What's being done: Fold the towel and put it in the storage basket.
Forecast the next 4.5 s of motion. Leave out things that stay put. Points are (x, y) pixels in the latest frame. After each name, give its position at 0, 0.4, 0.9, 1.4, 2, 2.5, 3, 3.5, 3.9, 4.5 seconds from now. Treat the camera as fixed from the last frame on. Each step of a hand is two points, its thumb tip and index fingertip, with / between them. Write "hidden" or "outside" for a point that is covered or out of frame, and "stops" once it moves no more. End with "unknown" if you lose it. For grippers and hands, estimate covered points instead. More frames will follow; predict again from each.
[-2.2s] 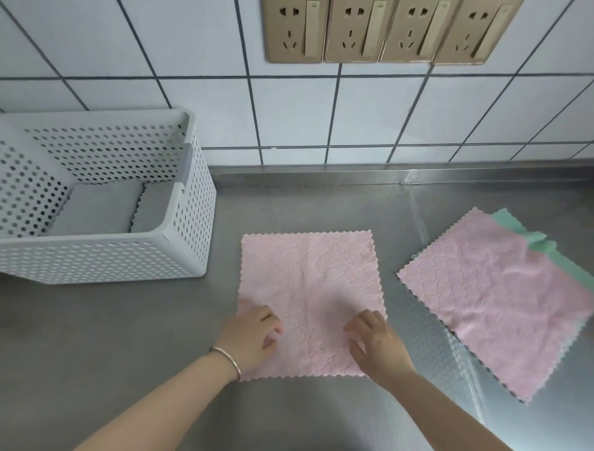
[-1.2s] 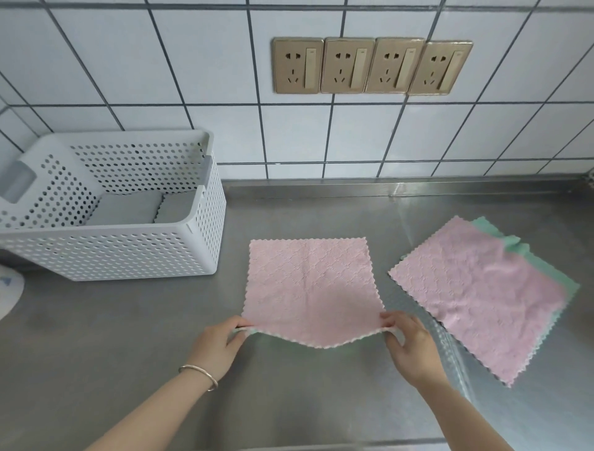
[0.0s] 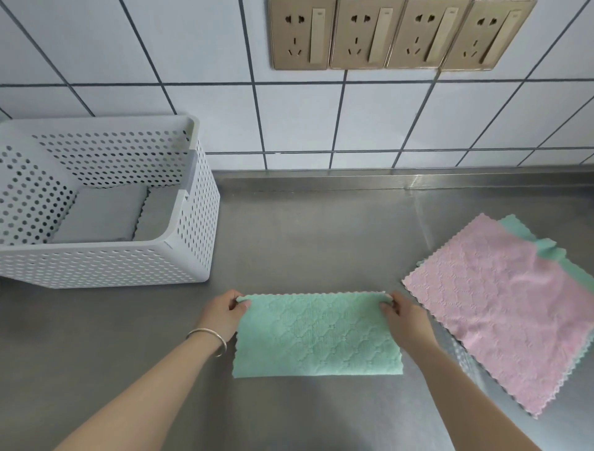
pink and green towel: (316, 335) (316, 337) (319, 335) (321, 336) (315, 336) (283, 331) (274, 337) stops
left hand: (247, 301)/(245, 308) (247, 305)/(243, 312) (258, 320)/(249, 304) (301, 344)/(289, 319) (340, 344)/(329, 304) (269, 306)/(272, 322) (245, 320)/(248, 319) (245, 330)/(239, 316) (281, 343)/(277, 320) (282, 355)/(278, 317)
right hand: (385, 304)/(388, 313) (382, 303)/(382, 306) (387, 319)/(400, 310) (385, 334)/(392, 337) (370, 338)/(368, 317) (281, 378)/(279, 331) (301, 395)/(292, 333) (302, 388)/(289, 335) (288, 335)/(293, 318) (286, 341)/(294, 315)

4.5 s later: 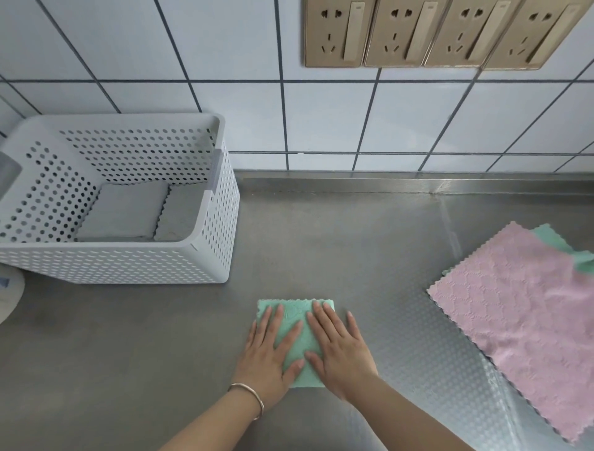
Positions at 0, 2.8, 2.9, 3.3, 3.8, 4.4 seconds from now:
pink and green towel: (298, 341) (142, 214) (140, 213) (120, 207) stops
pink and green towel: (529, 321) (529, 321) (529, 321) (529, 321) (529, 321) (475, 300)
right hand: (306, 347)/(314, 319) (155, 202)/(160, 204) (155, 201)/(154, 203) (135, 142)/(140, 146) (390, 306)/(389, 304) (523, 392)/(515, 391)

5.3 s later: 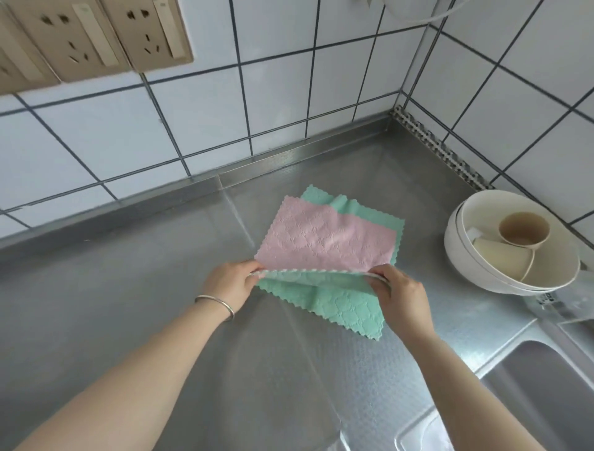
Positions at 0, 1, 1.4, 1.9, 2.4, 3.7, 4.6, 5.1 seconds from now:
pink and green towel: (325, 244) (99, 268) (153, 352) (141, 369) (156, 361) (140, 359) (134, 402) (151, 411)
left hand: (260, 267)/(264, 265) outside outside (18, 367)/(19, 375) (30, 322)/(34, 334) outside outside (31, 430)/(42, 427)
right hand: (370, 276)/(371, 278) (166, 268)/(136, 276) (219, 390)/(202, 405) (212, 301)/(208, 314) (194, 261)/(204, 273) (224, 400)/(214, 396) (211, 368)/(205, 378) (210, 350)/(207, 354)

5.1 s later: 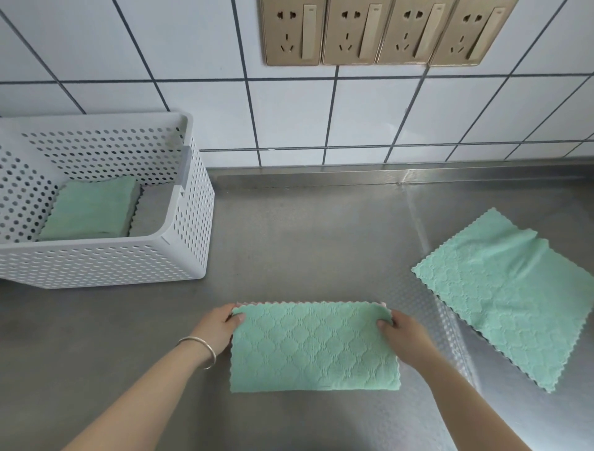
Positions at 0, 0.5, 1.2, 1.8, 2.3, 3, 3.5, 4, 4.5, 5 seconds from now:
pink and green towel: (314, 346) (314, 344) (316, 345) (295, 338) (270, 345) (272, 343) (276, 341) (277, 346) (253, 337) (21, 146)
left hand: (242, 315)/(244, 317) (247, 310)/(235, 321) (318, 361)/(311, 326) (329, 314)/(333, 328) (243, 331)/(237, 325) (247, 330)/(221, 309) (274, 350)/(263, 317) (240, 344)/(233, 345) (220, 314)/(232, 327) outside/(13, 147)
right hand: (381, 321)/(376, 323) (382, 320)/(383, 320) (374, 343)/(380, 352) (317, 361)/(321, 338) (301, 397)/(292, 347) (291, 385)/(303, 347) (282, 355)/(294, 329) (301, 338)/(303, 349) (289, 318)/(288, 335) (115, 134)/(112, 153)

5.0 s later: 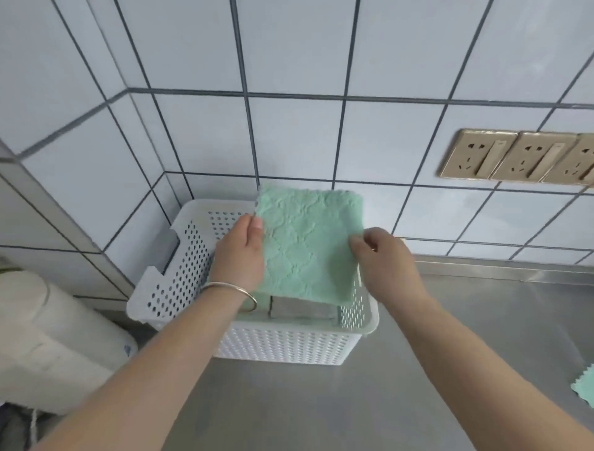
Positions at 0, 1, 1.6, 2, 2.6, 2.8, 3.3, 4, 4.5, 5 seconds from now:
pink and green towel: (308, 245) (299, 279) (295, 280) (303, 284) stops
pink and green towel: (586, 385) (586, 385) (586, 385) (586, 385) (586, 385) (586, 385) outside outside (523, 426) (508, 427)
left hand: (257, 215)/(265, 236) (274, 269)/(268, 273) (288, 305)/(289, 264) (299, 253)/(301, 254) (509, 326)/(488, 328) outside/(580, 407) (555, 417)/(581, 412) (473, 386)/(496, 387) outside (400, 362)/(404, 367)
right hand: (356, 234)/(354, 251) (333, 272)/(333, 271) (305, 310)/(306, 261) (304, 257)/(303, 256) (510, 339)/(510, 337) outside outside outside outside (554, 409)/(541, 400)

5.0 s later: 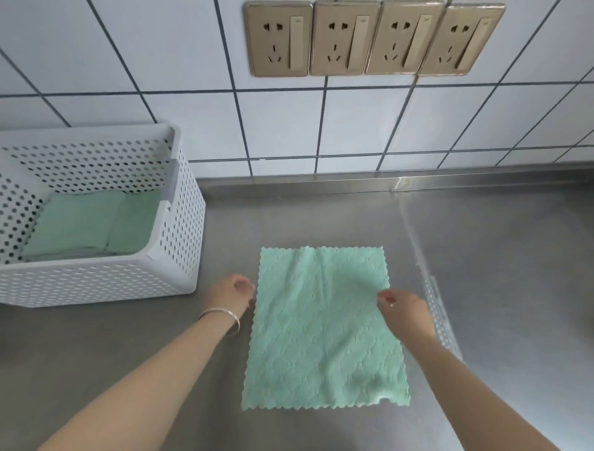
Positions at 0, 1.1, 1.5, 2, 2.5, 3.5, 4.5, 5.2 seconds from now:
left hand: (248, 281)/(254, 285) (282, 317)/(284, 312) (293, 417)/(289, 392) (240, 393)/(263, 371) (250, 350)/(248, 365) (252, 303)/(257, 310) (262, 351)/(260, 318) (331, 364)/(330, 307)
right hand: (382, 298)/(377, 292) (367, 349)/(362, 337) (365, 398)/(364, 391) (413, 387)/(394, 377) (410, 346)/(417, 364) (388, 301)/(395, 313) (398, 347)/(403, 329) (396, 341)/(394, 343)

